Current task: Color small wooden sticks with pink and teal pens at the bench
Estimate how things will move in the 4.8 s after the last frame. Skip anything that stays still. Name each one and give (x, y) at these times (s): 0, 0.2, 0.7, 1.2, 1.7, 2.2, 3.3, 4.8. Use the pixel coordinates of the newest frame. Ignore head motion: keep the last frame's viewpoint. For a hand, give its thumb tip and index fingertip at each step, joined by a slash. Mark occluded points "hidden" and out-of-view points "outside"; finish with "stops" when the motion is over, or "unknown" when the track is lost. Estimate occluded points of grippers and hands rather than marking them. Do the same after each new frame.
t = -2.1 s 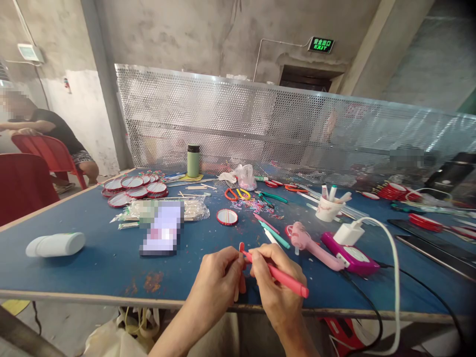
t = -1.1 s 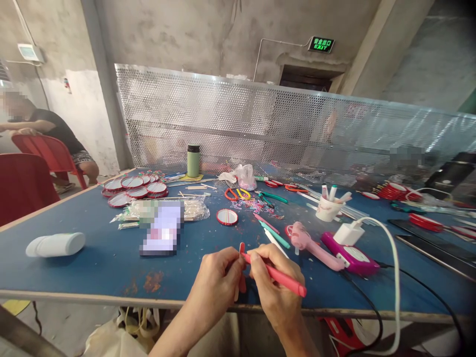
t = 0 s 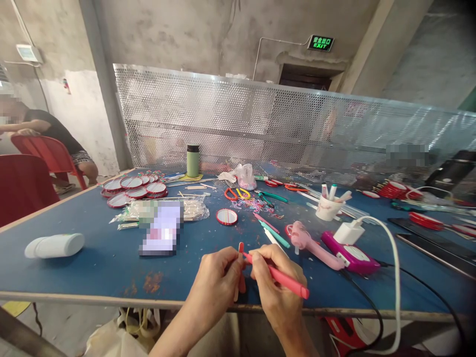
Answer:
pink marker pen: (277, 275) (275, 276) (276, 275) (281, 274) (279, 273) (277, 271) (280, 271) (286, 271)
left hand: (247, 255)/(243, 281) (246, 254)/(243, 280) (246, 254)/(242, 280) (248, 253)/(246, 276) (248, 257)/(244, 282) (249, 258)/(245, 281) (250, 254)/(245, 281) (245, 254)/(245, 259)
right hand: (258, 252)/(252, 266) (255, 252)/(250, 265) (256, 251)/(252, 266) (259, 252)/(253, 264) (257, 252)/(251, 264) (256, 250)/(251, 264) (260, 249)/(253, 260) (269, 246)/(261, 250)

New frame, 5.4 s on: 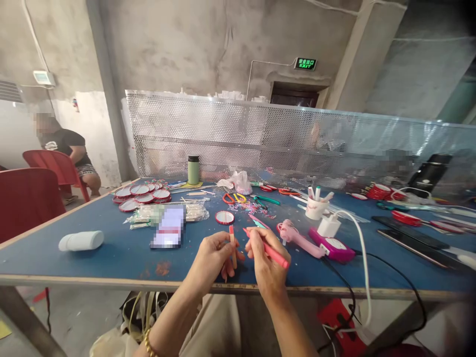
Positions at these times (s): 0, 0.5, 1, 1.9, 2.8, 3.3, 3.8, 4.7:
pink marker pen: (267, 249) (265, 243) (264, 238) (261, 234) (256, 238) stops
left hand: (240, 242)/(238, 247) (242, 244)/(241, 252) (236, 233)/(232, 239) (244, 237)/(242, 236) (245, 237)/(242, 241) stops
right hand: (253, 231)/(247, 233) (251, 232)/(248, 233) (249, 226)/(247, 226) (248, 224)/(248, 227) (243, 230)/(243, 235) stops

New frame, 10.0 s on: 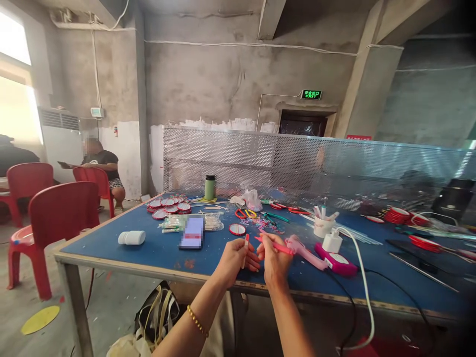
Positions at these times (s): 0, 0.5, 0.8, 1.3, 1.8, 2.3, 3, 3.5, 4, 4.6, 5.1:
right hand: (263, 234)/(261, 236) (262, 233)/(261, 235) (262, 233)/(262, 232) (258, 236)/(256, 240) (257, 241)/(256, 247) stops

